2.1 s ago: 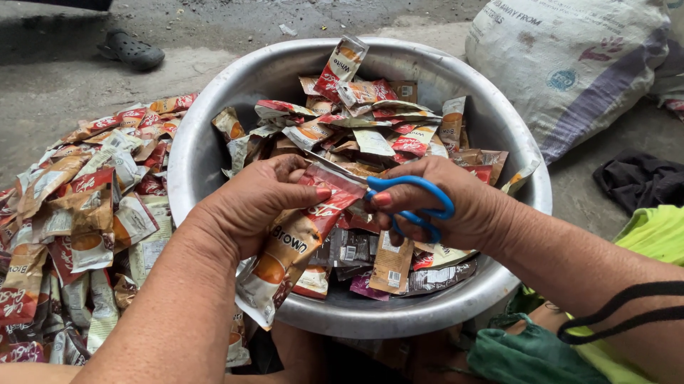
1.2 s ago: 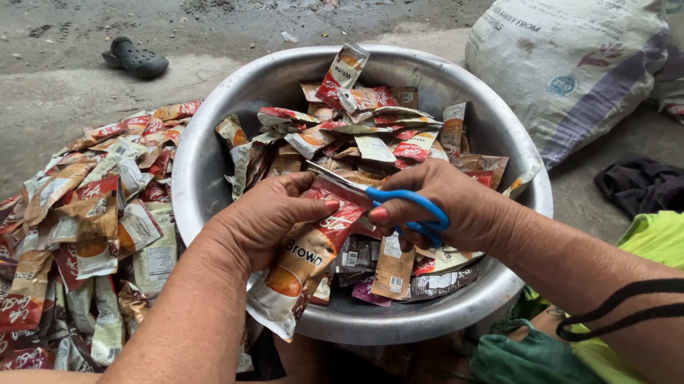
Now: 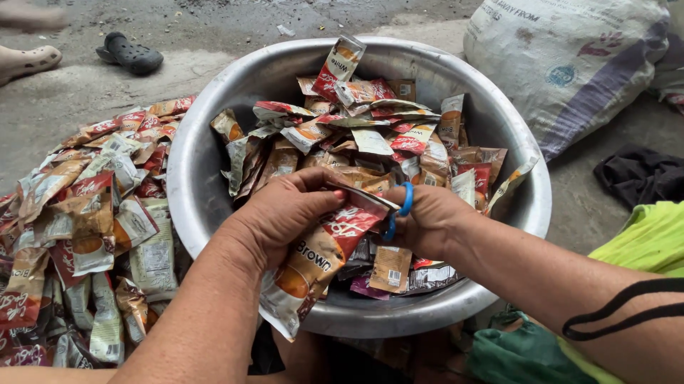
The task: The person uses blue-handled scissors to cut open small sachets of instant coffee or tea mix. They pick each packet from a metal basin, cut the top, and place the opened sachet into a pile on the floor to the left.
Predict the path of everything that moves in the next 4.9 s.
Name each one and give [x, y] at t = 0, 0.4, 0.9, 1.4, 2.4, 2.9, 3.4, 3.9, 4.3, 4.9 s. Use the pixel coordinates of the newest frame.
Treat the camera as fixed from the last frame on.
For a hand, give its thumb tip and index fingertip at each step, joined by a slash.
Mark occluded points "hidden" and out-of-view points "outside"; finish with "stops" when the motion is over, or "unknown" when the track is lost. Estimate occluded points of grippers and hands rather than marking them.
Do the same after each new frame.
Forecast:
blue-handled scissors: [398, 205] [404, 192] [394, 191] [390, 192] [384, 185] [377, 168] [352, 174] [389, 160] [402, 135] [407, 148]
red and brown coffee sachet: [315, 256] [258, 230] [170, 213] [104, 178] [105, 179] [115, 185] stops
red and brown coffee sachet: hidden [363, 191] [351, 193] [348, 194] [343, 191] [330, 183] [309, 200] [304, 224] [295, 228] [274, 219]
left hand: [346, 198]/[352, 187] [260, 181]/[261, 168] [128, 189]/[130, 184] [80, 184]/[81, 178] [181, 177]/[150, 160] [305, 141]/[318, 217] [306, 164]/[321, 141] [329, 160]/[336, 160] [334, 171]/[342, 156] [309, 150]/[313, 147]
right hand: [381, 187]/[380, 192] [385, 184]/[388, 186] [374, 187]/[373, 185] [371, 188]/[372, 186] [364, 186]/[363, 183] [354, 174]/[361, 162] [335, 204]/[333, 174] [377, 147]/[373, 149] [379, 142]/[391, 136] [440, 159]/[388, 159]

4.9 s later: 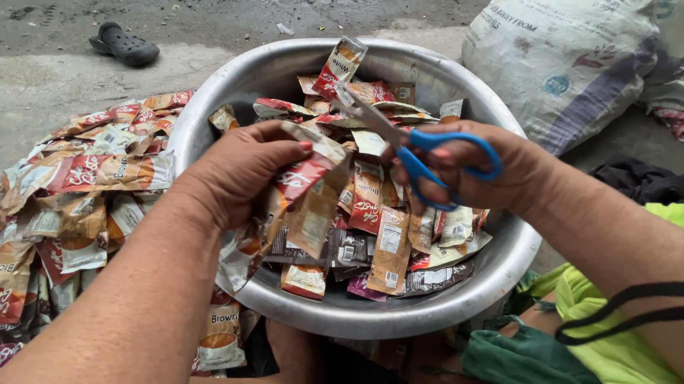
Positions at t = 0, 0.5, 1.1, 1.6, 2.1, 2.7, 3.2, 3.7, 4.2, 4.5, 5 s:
blue-handled scissors: [411, 144] [409, 176] [387, 174] [384, 174] [384, 174] [389, 171] [383, 175] [381, 177] stops
red and brown coffee sachet: [273, 213] [268, 211] [273, 212] [271, 214] [272, 214] [275, 212] [275, 217] [274, 219] [274, 219] [279, 224] [287, 228]
left hand: [310, 144]/[314, 142] [303, 142]/[310, 130] [308, 140]/[314, 128] [305, 138]/[312, 124] [306, 138]/[312, 124] [308, 138]/[314, 123] [316, 145]/[325, 131] [319, 151]/[326, 135] [327, 154]/[334, 139] [331, 159]/[338, 144] [339, 163]/[345, 151]
right hand: [445, 156]/[391, 155] [450, 186]/[394, 187] [416, 188]/[386, 190] [407, 186]/[372, 182] [401, 199]/[369, 181] [409, 196]/[374, 178] [397, 204]/[371, 182] [393, 211]/[376, 197] [393, 211]/[366, 182] [395, 207]/[367, 184] [398, 202]/[370, 185]

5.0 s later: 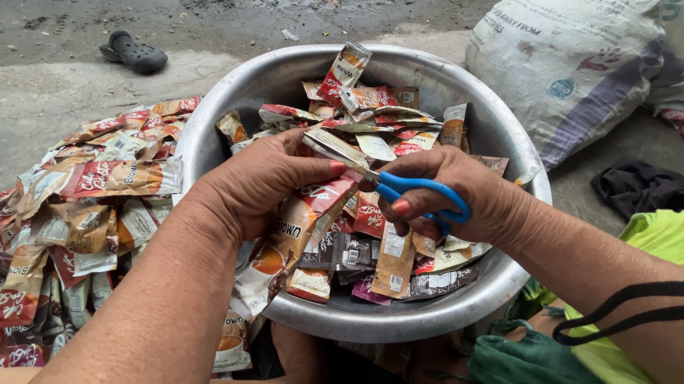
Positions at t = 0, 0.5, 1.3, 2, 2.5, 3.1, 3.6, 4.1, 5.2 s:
blue-handled scissors: [383, 182] [374, 190] [380, 185] [382, 184] [378, 179] [376, 178] [388, 144] [370, 152] [361, 149]
red and brown coffee sachet: [291, 230] [293, 238] [298, 240] [302, 242] [307, 229] [308, 215] [308, 213] [294, 208] [112, 175]
brown coffee sachet with barcode: hidden hidden [339, 246] [343, 245] [339, 241] [336, 243] [338, 241] [339, 232] [329, 225]
left hand: [342, 166]/[348, 154] [339, 182]/[335, 150] [350, 181]/[350, 158] [347, 189]/[349, 168] [343, 182]/[343, 171] [347, 181]/[351, 173] [348, 177]/[349, 158] [310, 164]/[313, 147] [134, 162]/[141, 165]
right hand: [401, 205]/[374, 188] [388, 214]/[370, 203] [400, 200]/[385, 200] [399, 208]/[390, 201] [391, 202]/[382, 195] [384, 203]/[378, 194] [383, 152]/[383, 152] [354, 162]/[359, 157] [348, 163]/[350, 153]

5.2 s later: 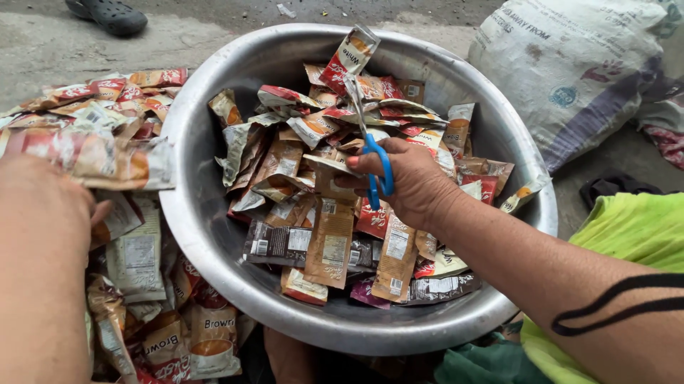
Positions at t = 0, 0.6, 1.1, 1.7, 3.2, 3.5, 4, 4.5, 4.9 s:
blue-handled scissors: [370, 146] [380, 146] [372, 144] [429, 137] [455, 142] [438, 157] [426, 160] [417, 165] [413, 165]
red and brown coffee sachet: [85, 158] [39, 153] [72, 173] stops
brown coffee sachet with barcode: [331, 226] [335, 226] [336, 215] [358, 125] [290, 173] [294, 180] [293, 182] [299, 189] [293, 178]
left hand: [110, 143]/[119, 147] [52, 137]/[70, 149] [306, 105]/[337, 151] [333, 121]/[347, 92] [302, 79]/[303, 74] [311, 93]/[313, 89] [327, 109]/[323, 101] [322, 112]/[318, 105] [312, 126]/[323, 105]
right hand: [356, 161]/[357, 149] [366, 157]/[365, 153] [355, 167]/[356, 152] [436, 94]/[407, 108] [506, 155]/[425, 160] [484, 170]/[412, 169] [463, 177]/[402, 172] [453, 180]/[396, 178] [427, 178]/[395, 178]

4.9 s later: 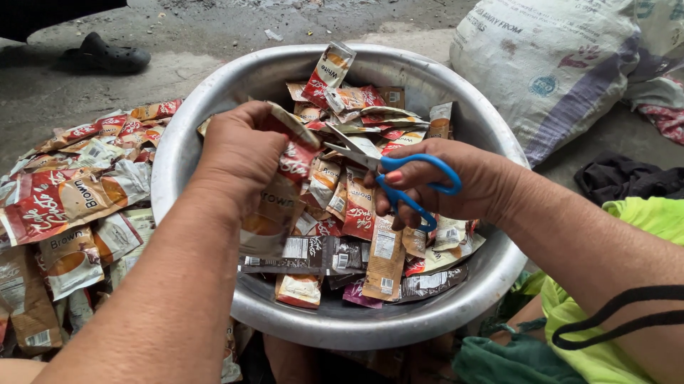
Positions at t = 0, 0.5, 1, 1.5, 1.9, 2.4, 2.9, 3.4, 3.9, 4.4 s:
blue-handled scissors: [383, 167] [425, 147] [410, 151] [407, 153] [410, 150] [390, 150] [385, 168] [381, 169] [378, 161] [377, 160]
brown coffee sachet with barcode: [277, 190] [397, 131] [358, 175] [347, 173] [345, 171] [270, 181] [277, 195] [280, 196] [276, 190] [278, 187]
left hand: [290, 141]/[299, 120] [397, 177]/[391, 161] [363, 155]/[355, 150] [342, 140]/[344, 135] [340, 136]/[344, 131] [258, 99]/[262, 99] [277, 117]/[281, 117] [284, 117]/[291, 114] [281, 109]/[286, 110] [281, 105]/[285, 104]
right hand: [393, 178]/[370, 182] [402, 132]/[405, 124] [391, 135]/[384, 122] [390, 140]/[391, 132] [391, 134]/[382, 125] [426, 152]/[364, 165] [414, 187]/[363, 182] [401, 193]/[359, 179] [400, 185]/[359, 169] [396, 187]/[357, 169]

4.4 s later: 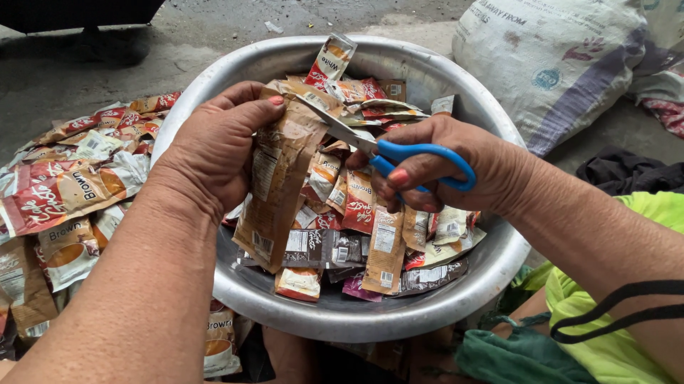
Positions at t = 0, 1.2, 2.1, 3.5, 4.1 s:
blue-handled scissors: [378, 151] [376, 159] [375, 162] [364, 215] [361, 215]
brown coffee sachet with barcode: [278, 179] [286, 193] [291, 204] [292, 252] [285, 255]
left hand: [281, 96]/[285, 95] [310, 131]/[312, 112] [322, 149]/[319, 135] [323, 210]/[316, 192] [324, 210]/[325, 194]
right hand: [397, 178]/[358, 161] [385, 189]/[366, 176] [394, 184]/[370, 181] [370, 240]/[350, 230] [371, 239]/[351, 232]

